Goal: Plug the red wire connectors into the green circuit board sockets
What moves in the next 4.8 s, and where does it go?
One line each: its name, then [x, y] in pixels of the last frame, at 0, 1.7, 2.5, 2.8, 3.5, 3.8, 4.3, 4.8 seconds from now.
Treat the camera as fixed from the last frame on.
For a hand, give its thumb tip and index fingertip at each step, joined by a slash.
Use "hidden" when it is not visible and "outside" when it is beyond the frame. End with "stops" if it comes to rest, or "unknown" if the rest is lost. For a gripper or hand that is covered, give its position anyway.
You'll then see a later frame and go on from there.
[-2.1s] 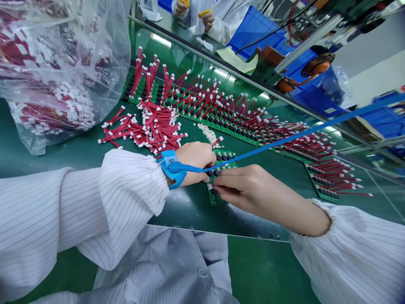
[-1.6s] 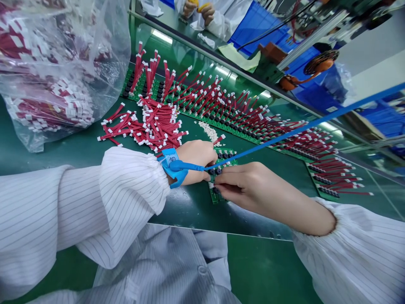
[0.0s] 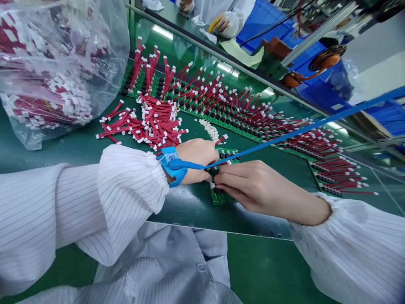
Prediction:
green circuit board panel: [224, 176] [229, 176] [247, 175] stops
red wire with white connectors: [221, 187] [226, 188] [239, 184] stops
red wire with white connectors: hidden hidden [183, 148] [188, 154] [189, 158] [225, 160] [284, 199] [285, 201]
left hand: [210, 176]/[209, 168] [204, 162]/[218, 169] [204, 113]/[214, 121] [208, 121]/[217, 129] [214, 128]/[220, 140] [243, 132]/[248, 130] [275, 189]/[292, 192] [281, 207]/[308, 201]
right hand: [219, 183]/[215, 189] [224, 184]/[220, 189] [190, 159]/[186, 160] [197, 166]/[193, 166] [199, 164]/[197, 166] [248, 175]/[232, 176] [290, 198]/[271, 203] [284, 203]/[288, 218]

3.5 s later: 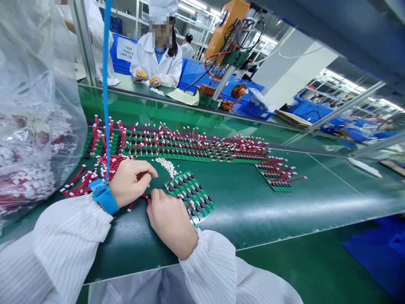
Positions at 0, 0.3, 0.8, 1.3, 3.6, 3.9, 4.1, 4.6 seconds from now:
red wire with white connectors: [144, 197] [160, 195] [187, 217] [185, 219] [175, 177] [171, 181] stops
left hand: [149, 173]/[157, 179] [158, 176]/[163, 173] [181, 211]/[187, 212] [183, 224]/[190, 216] [155, 185]/[168, 186] [153, 194]/[170, 193] [156, 194]/[169, 193] [155, 194]/[167, 193]
right hand: [154, 200]/[153, 202] [175, 203]/[169, 206] [190, 215]/[183, 222] [187, 220]/[187, 232] [185, 173]/[183, 179] [174, 179]/[176, 186] stops

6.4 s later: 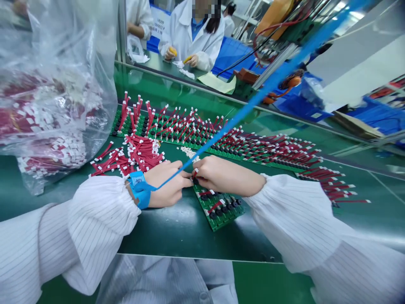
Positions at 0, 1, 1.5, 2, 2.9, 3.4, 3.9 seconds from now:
red wire with white connectors: hidden hidden [208, 202] [208, 189] [246, 167] [208, 172] [206, 172]
left hand: [180, 186]/[190, 188] [184, 163]/[180, 167] [219, 181]/[206, 184] [213, 181]/[203, 190] [199, 191]/[201, 201] [191, 200]/[200, 200] [188, 191]/[193, 187]
right hand: [199, 177]/[201, 184] [233, 180]/[223, 183] [212, 186]/[209, 196] [213, 191]/[208, 201] [234, 167]/[229, 172] [208, 176]/[209, 182] [207, 176]/[209, 182]

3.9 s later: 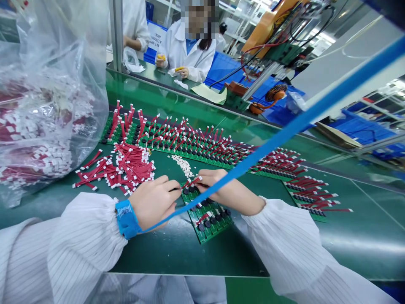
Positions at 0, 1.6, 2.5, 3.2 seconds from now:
left hand: [175, 201]/[181, 196] [172, 202]/[178, 195] [167, 185]/[162, 177] [153, 208]/[155, 207]
right hand: [195, 184]/[198, 190] [202, 184]/[200, 191] [197, 184]/[199, 187] [207, 231]/[201, 233]

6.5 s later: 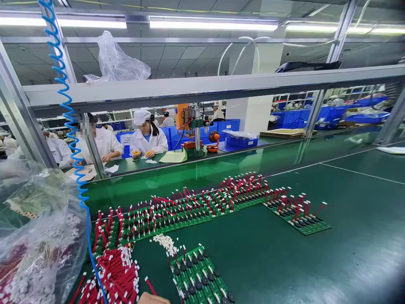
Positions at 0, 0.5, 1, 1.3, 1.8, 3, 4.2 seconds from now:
red wire with white connectors: hidden hidden [211, 287] [194, 257] [186, 251] [181, 249] [183, 252]

